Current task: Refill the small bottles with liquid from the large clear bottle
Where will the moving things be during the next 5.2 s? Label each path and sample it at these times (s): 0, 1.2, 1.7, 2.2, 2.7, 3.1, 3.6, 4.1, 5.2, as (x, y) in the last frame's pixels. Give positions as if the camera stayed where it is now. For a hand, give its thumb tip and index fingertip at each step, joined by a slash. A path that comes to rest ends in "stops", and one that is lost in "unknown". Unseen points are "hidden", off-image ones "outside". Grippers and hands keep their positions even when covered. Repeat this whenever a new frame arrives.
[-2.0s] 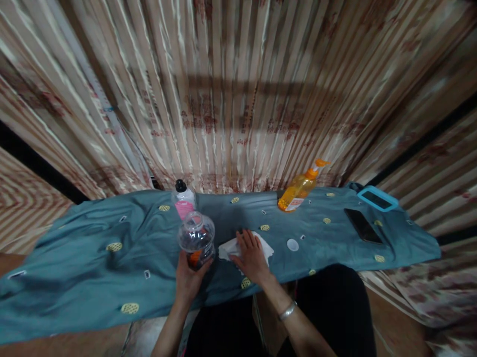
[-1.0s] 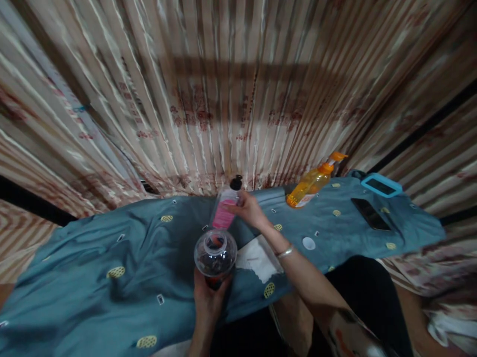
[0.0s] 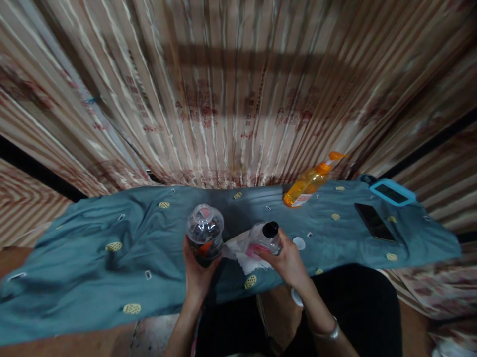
small clear bottle with pink label: (262, 243) (274, 241) (270, 239) stops
small black bottle cap: (271, 229) (279, 223) (274, 222) (281, 225) (281, 224) (282, 224) (283, 224) (284, 225) (285, 227)
left hand: (215, 254)/(190, 238) (259, 273)/(262, 270) (276, 252)/(257, 226) (275, 253)/(255, 227) stops
right hand: (256, 248)/(264, 232) (267, 238)/(271, 228) (268, 245)/(279, 216) (269, 227)/(269, 216) (272, 228)/(277, 215) (272, 231)/(275, 216) (277, 228)/(280, 213) (279, 230)/(281, 218) (272, 232)/(276, 215)

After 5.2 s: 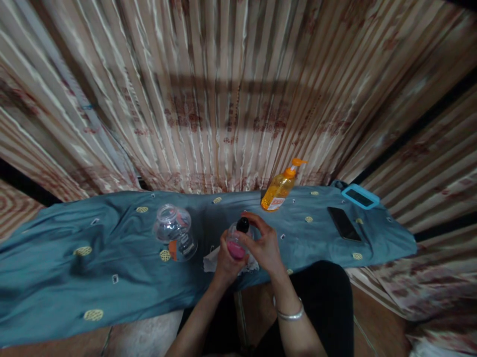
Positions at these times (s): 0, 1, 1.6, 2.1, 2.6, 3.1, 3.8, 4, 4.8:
large clear bottle with silver and orange label: (175, 233) (175, 233) (175, 233) (175, 233) (175, 233) (174, 236) (251, 310) (267, 315) (291, 285)
small black bottle cap: (243, 225) (282, 231) (284, 244) (283, 244) (283, 244) (283, 244) (283, 244) (283, 244) hidden
left hand: (247, 255)/(230, 232) (246, 254)/(230, 231) (247, 254)/(230, 231) (249, 261)/(219, 228) (182, 264)/(145, 247) (191, 243)/(172, 233) (275, 352)/(260, 292) outside/(283, 311) (250, 260)/(217, 221)
right hand: (236, 231)/(243, 216) (279, 231)/(281, 229) (278, 241)/(283, 235) (287, 246)/(294, 239) (286, 277)/(297, 259) (245, 308)/(247, 283) (286, 303)/(255, 299) (302, 318)/(264, 312) (321, 316)/(300, 291)

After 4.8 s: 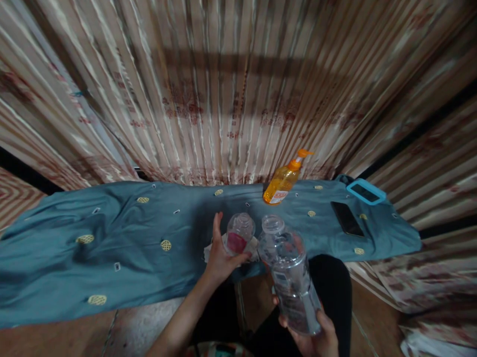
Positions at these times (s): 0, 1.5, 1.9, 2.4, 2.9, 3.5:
large clear bottle with silver and orange label: (291, 278) (302, 274) (302, 273) (305, 276) (306, 276) (311, 279)
left hand: (250, 252)/(217, 213) (251, 231)/(250, 218) (249, 232)/(247, 218) (250, 232)/(247, 217) (254, 242)/(241, 213) (252, 241)/(242, 216)
right hand: (320, 308)/(300, 284) (333, 310)/(327, 298) (336, 323)/(324, 287) (339, 324)/(336, 277) (340, 326)/(338, 275) (342, 332)/(342, 280)

